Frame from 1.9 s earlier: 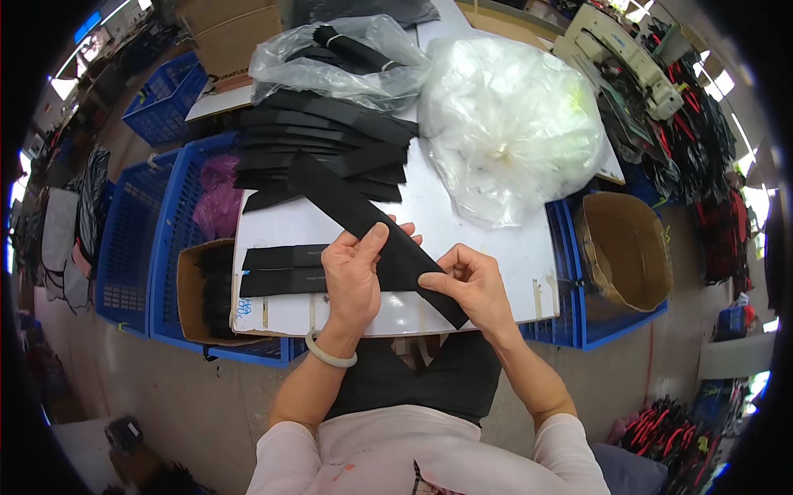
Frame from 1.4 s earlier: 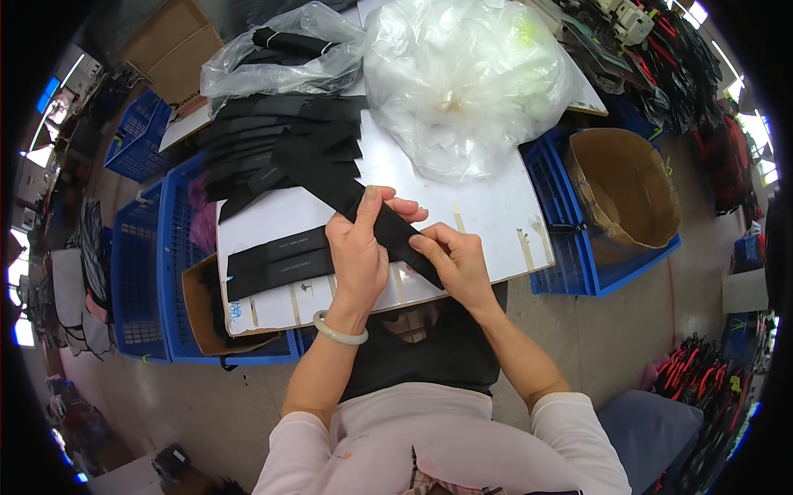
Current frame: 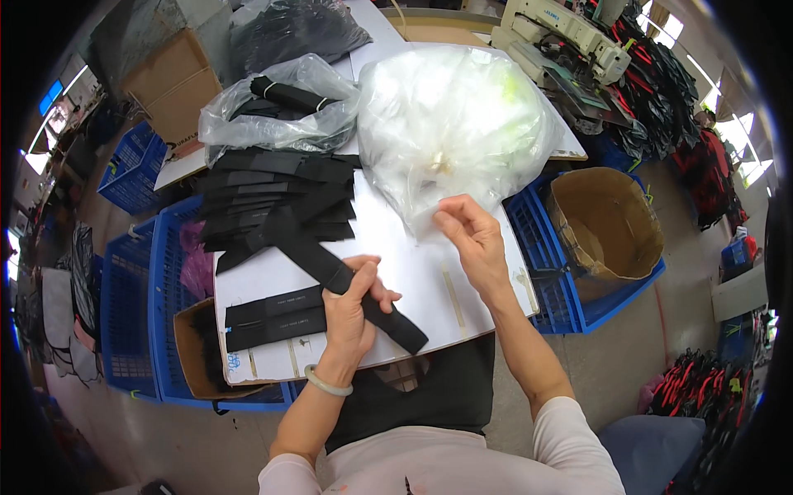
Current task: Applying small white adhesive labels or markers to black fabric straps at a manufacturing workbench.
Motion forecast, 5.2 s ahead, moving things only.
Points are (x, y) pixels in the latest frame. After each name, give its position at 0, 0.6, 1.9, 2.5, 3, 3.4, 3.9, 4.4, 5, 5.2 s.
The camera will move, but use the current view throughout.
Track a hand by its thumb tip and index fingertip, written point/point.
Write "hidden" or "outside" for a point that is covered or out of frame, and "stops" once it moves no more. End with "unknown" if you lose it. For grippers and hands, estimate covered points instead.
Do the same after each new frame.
black fabric strap: (341, 278) (324, 288) (356, 305) (335, 296) (320, 288) (347, 285) (387, 295) (390, 306) (385, 311) (378, 309)
small white foam insert: (428, 223) (383, 292) hidden hidden (317, 289) (362, 303) hidden hidden hidden hidden
left hand: (370, 264)/(375, 263) (383, 292)/(382, 281) (315, 258)/(348, 283) (297, 257)/(330, 278) (318, 280)/(364, 288) (406, 307)/(404, 302) (437, 334)/(430, 334) (429, 316)/(422, 322) (344, 263)/(383, 278) (341, 266)/(378, 285)
right hand: (442, 217)/(442, 207) (397, 313)/(406, 291) (395, 343)/(406, 332) (381, 351)/(377, 325) (401, 336)/(401, 319) (426, 329)/(432, 305) (401, 328)/(405, 308) (393, 305)/(398, 299) (419, 337)/(411, 326) (414, 334)/(408, 328)

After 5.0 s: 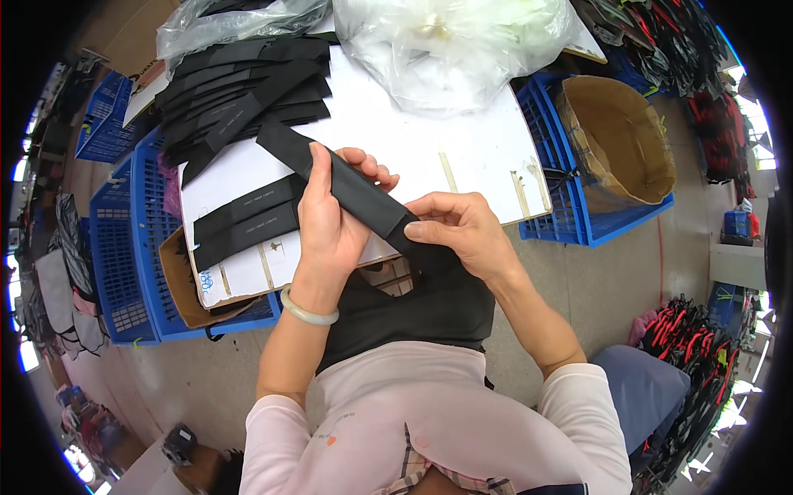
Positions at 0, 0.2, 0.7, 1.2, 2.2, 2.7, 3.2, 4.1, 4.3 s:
black fabric strap: (362, 200) (352, 198) (330, 189) (411, 228) (411, 223) (413, 225) (414, 224) (419, 223) (427, 227)
left hand: (308, 146)/(357, 160) (302, 149)/(349, 168) (336, 177)/(384, 191) (428, 281)/(439, 230) (431, 255)/(445, 222) (433, 250)/(456, 221) (438, 251)/(455, 219) (439, 255)/(453, 221) (456, 252)/(461, 215)
right hand: (405, 232)/(396, 219) (399, 229)/(392, 222) (425, 245)/(418, 226) (459, 233)/(454, 218) (475, 234)/(473, 218) (480, 233)/(476, 218) (482, 231)/(479, 213) (350, 300)/(342, 263) (362, 286)/(357, 253)

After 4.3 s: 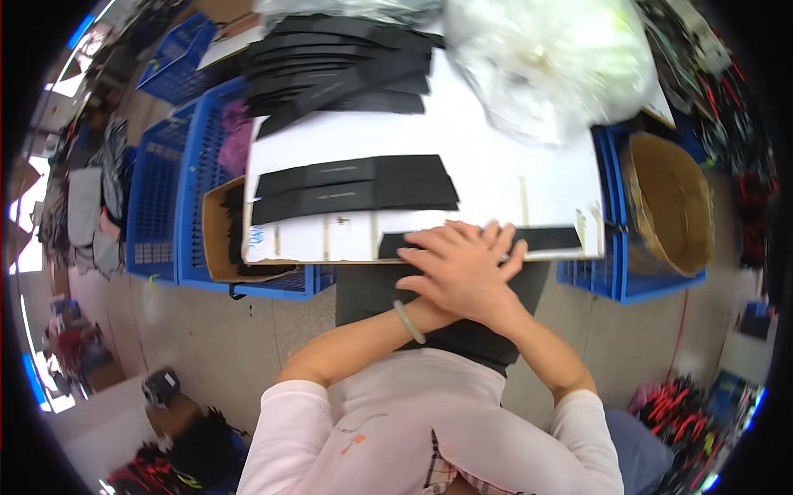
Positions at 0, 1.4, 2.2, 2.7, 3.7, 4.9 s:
black fabric strap: (481, 243) (325, 187) stops
black fabric strap: (328, 89) (388, 149) (341, 209) (312, 179) (401, 174) (374, 168)
left hand: (503, 273)/(517, 239) (383, 131)/(401, 128) (298, 173)/(314, 173) (274, 150)/(302, 152) (364, 109)/(387, 142) (411, 146)/(419, 145)
right hand: (410, 284)/(413, 251) (443, 193)/(449, 198) (315, 68)/(326, 42) (332, 76)/(334, 53) (447, 190)/(456, 175) (443, 190)/(445, 167)

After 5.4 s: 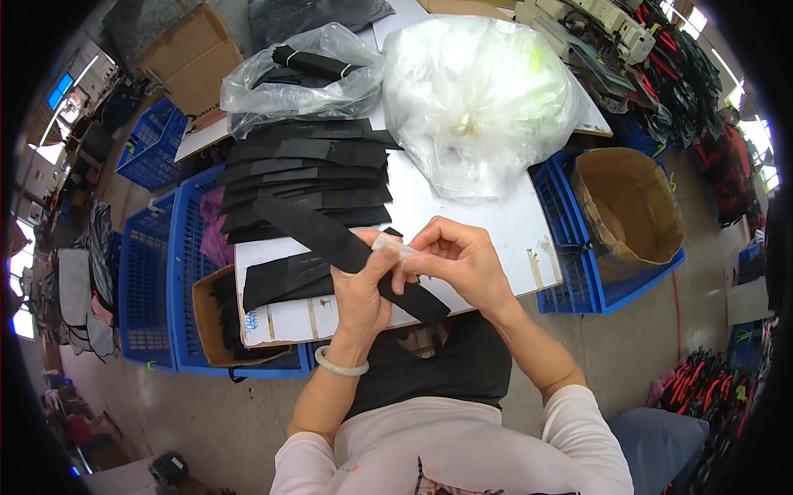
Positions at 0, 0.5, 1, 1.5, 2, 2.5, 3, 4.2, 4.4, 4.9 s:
black fabric strap: (353, 255) (362, 268) (360, 265) (369, 272) (363, 269) (360, 255) (437, 292) stops
small white foam insert: (396, 249) (413, 289) (408, 289) (399, 289) hidden hidden hidden hidden hidden hidden
left hand: (384, 243)/(387, 242) (306, 213)/(343, 240) (297, 214)/(330, 234) (306, 216)/(343, 238) (310, 222)/(348, 247) (398, 263)/(427, 241) (452, 337)/(464, 293) (459, 327)/(472, 293) (460, 325)/(472, 293) (460, 320)/(473, 293)
right hand: (408, 267)/(414, 258) (410, 293)/(423, 285) (422, 306)/(436, 293) (410, 288)/(422, 278) (405, 288)/(413, 282) (446, 294)/(448, 280) (486, 301)/(486, 291) (494, 304)/(496, 292) stops

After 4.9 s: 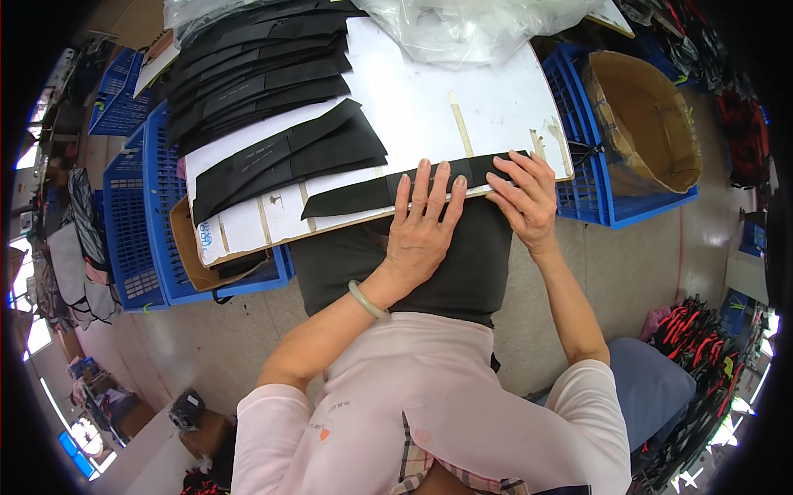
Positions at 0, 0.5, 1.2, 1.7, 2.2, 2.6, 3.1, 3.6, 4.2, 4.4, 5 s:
black fabric strap: (419, 183) (415, 186) (423, 185) (424, 182) (409, 185) (426, 183) (432, 183) (425, 185) (427, 191) (425, 193) (258, 169)
left hand: (445, 215)/(460, 181) (449, 217)/(459, 183) (439, 214)/(461, 183) (440, 213)/(461, 181) (465, 214)/(471, 175) (456, 216)/(473, 181) (443, 218)/(460, 185) (441, 212)/(451, 178) (451, 206)/(460, 183) (451, 206)/(456, 187) (295, 183)/(290, 160)
right hand: (492, 194)/(492, 177) (492, 195)/(493, 178) (502, 170)/(520, 159) (511, 162)/(528, 154) (360, 251)/(334, 219) (363, 255)/(338, 217) (470, 169)/(471, 150) (515, 171)/(520, 153) (522, 173)/(523, 149) (522, 174)/(526, 156) (275, 90)/(270, 76)

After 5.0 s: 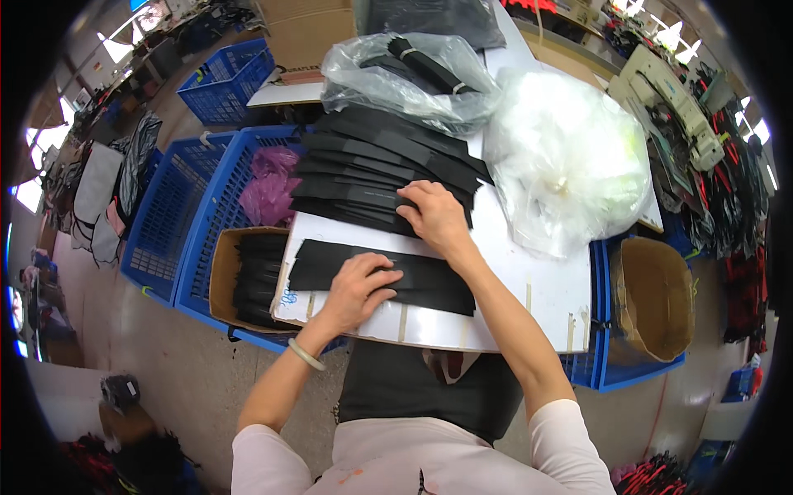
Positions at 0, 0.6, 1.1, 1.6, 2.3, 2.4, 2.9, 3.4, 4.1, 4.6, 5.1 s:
black fabric strap: (378, 198) (398, 229) (456, 256) (462, 258) (441, 280) (445, 279) (450, 265) (449, 290) (445, 295) (440, 286) (443, 286)
small white foam insert: hidden hidden hidden hidden hidden hidden (484, 250) (501, 296) (480, 327) (472, 320) hidden
left hand: (393, 295)/(399, 276) (406, 221)/(419, 212) (457, 226)/(477, 235) (477, 223)/(481, 249) (454, 236)/(451, 269) (458, 238)/(454, 271) (489, 259)/(489, 245) (448, 243)/(473, 266) (423, 227)/(450, 266) (412, 221)/(442, 258) (424, 225)/(444, 261)
right hand: (409, 211)/(410, 197) (445, 256)/(451, 257) (480, 294)/(488, 284) (475, 304)/(492, 286) (534, 205)/(535, 198) (537, 206)/(538, 200) (490, 285)/(497, 279) (500, 307)/(513, 299) (483, 335)/(495, 338) (476, 335)/(489, 328) (466, 326)/(473, 310)

